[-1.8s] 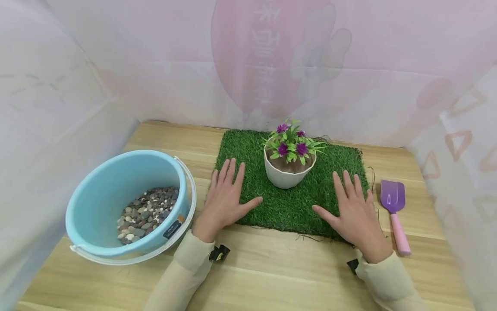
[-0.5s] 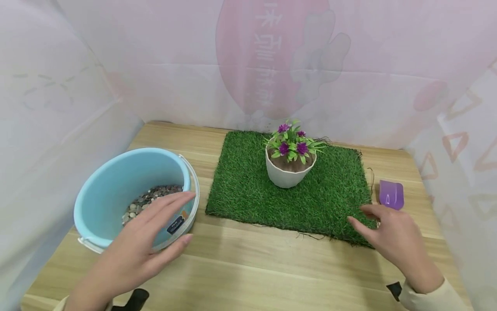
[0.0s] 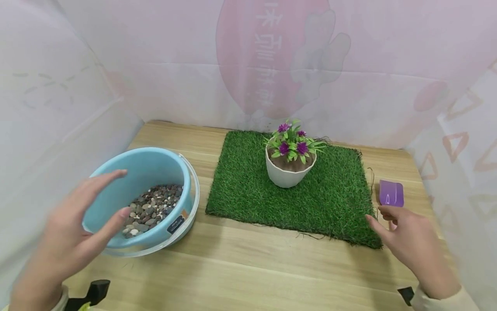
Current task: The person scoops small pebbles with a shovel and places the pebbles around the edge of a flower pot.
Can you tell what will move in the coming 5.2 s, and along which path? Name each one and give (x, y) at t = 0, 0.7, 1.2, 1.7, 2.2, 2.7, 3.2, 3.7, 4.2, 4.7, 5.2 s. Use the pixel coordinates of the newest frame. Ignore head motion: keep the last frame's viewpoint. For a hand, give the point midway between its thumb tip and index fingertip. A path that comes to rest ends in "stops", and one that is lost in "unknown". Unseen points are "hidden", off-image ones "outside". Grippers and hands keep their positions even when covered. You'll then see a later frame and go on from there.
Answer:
light blue plastic bucket: (138, 202) (138, 202) (138, 202) (136, 202) (135, 202) (135, 202) (135, 203) (136, 207) (146, 217) (161, 229) (179, 236)
purple shovel with pink handle: (392, 199) (392, 199) (392, 199) (391, 212) (391, 214) (393, 211) (401, 207) (399, 207) (396, 205) (390, 203) (385, 204)
left hand: (120, 191) (74, 168) (89, 167) (100, 164) (103, 162) (102, 163) (101, 163) (102, 168) (111, 175) (126, 182) (144, 187)
right hand: (364, 217) (390, 217) (395, 224) (388, 227) (384, 229) (395, 223) (401, 216) (402, 213) (403, 211) (398, 208) (394, 208)

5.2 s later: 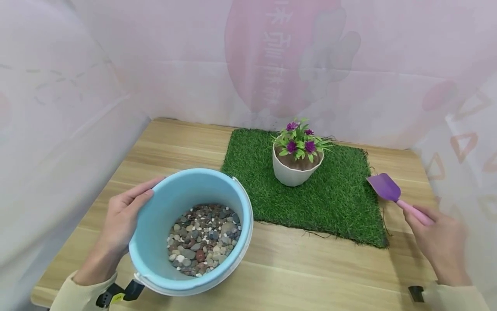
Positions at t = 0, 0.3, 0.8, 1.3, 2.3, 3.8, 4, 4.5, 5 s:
light blue plastic bucket: (191, 232) (202, 234) (222, 236) (236, 236) stops
purple shovel with pink handle: (399, 202) (399, 200) (401, 197) (396, 191) (347, 198) (279, 216) (275, 215) (262, 221) (259, 223)
left hand: (154, 183) (165, 184) (186, 184) (199, 183) stops
right hand: (401, 208) (402, 207) (405, 206) (403, 200) (364, 209) (282, 222) (280, 224) (271, 218) (269, 218)

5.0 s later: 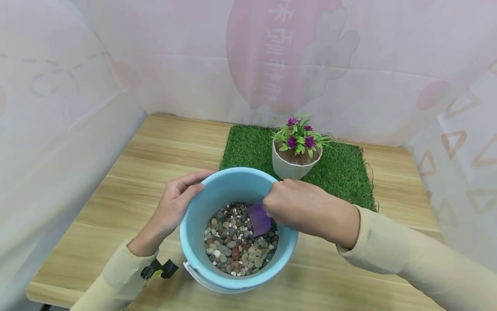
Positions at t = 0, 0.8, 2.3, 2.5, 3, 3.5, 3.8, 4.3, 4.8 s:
purple shovel with pink handle: (262, 216) (253, 219) (238, 228) (240, 228) (247, 225) (255, 221) (264, 214) (278, 208) (295, 206)
scoop of small pebbles: hidden hidden (219, 237) (215, 239) (213, 237) (219, 231) (228, 220) (240, 213) (257, 205)
right hand: (272, 210) (256, 221) (236, 227) (239, 228) (251, 225) (264, 220) (273, 215) (286, 211) (306, 207)

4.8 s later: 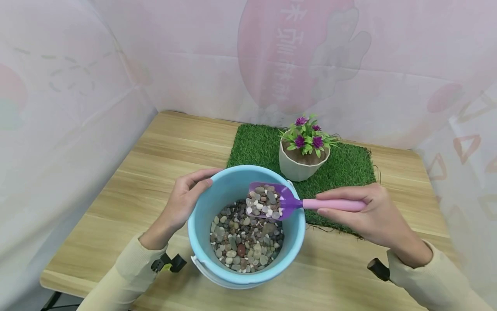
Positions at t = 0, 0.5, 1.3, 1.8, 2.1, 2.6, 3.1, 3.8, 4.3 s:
purple shovel with pink handle: (302, 204) (317, 202) (343, 196) (352, 194) (349, 191) (342, 184) (340, 178) (341, 170) (339, 165)
scoop of small pebbles: (264, 202) (279, 196) (306, 185) (316, 180) (316, 178) (314, 170) (314, 163) stops
right hand: (313, 206) (330, 205) (355, 200) (362, 199) (356, 195) (347, 189) (344, 183) (341, 173) (339, 165)

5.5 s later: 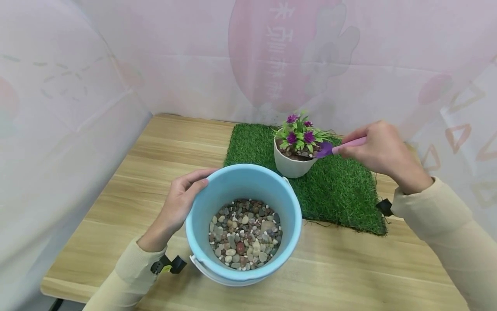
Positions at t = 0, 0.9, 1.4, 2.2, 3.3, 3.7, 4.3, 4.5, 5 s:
purple shovel with pink handle: (332, 150) (335, 146) (339, 148) (358, 150) (330, 184) (306, 194) (279, 199) (275, 203) (267, 215)
right hand: (330, 150) (329, 149) (335, 148) (359, 153) (339, 188) (311, 198) (279, 203) (273, 206) (266, 217)

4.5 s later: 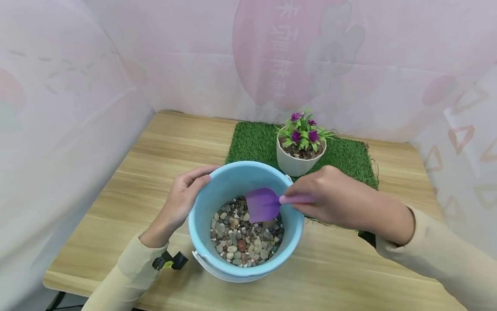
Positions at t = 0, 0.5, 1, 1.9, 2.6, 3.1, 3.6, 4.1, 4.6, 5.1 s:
purple shovel with pink handle: (280, 200) (271, 213) (262, 220) (245, 222) (249, 218) (257, 211) (269, 203) (284, 197) (295, 194) (308, 192)
scoop of small pebbles: hidden hidden hidden (224, 233) (218, 229) (221, 221) (232, 207) (247, 199) (258, 191) (270, 187)
right hand: (278, 204) (270, 215) (259, 223) (240, 223) (252, 217) (265, 212) (279, 204) (293, 198) (306, 196) (321, 195)

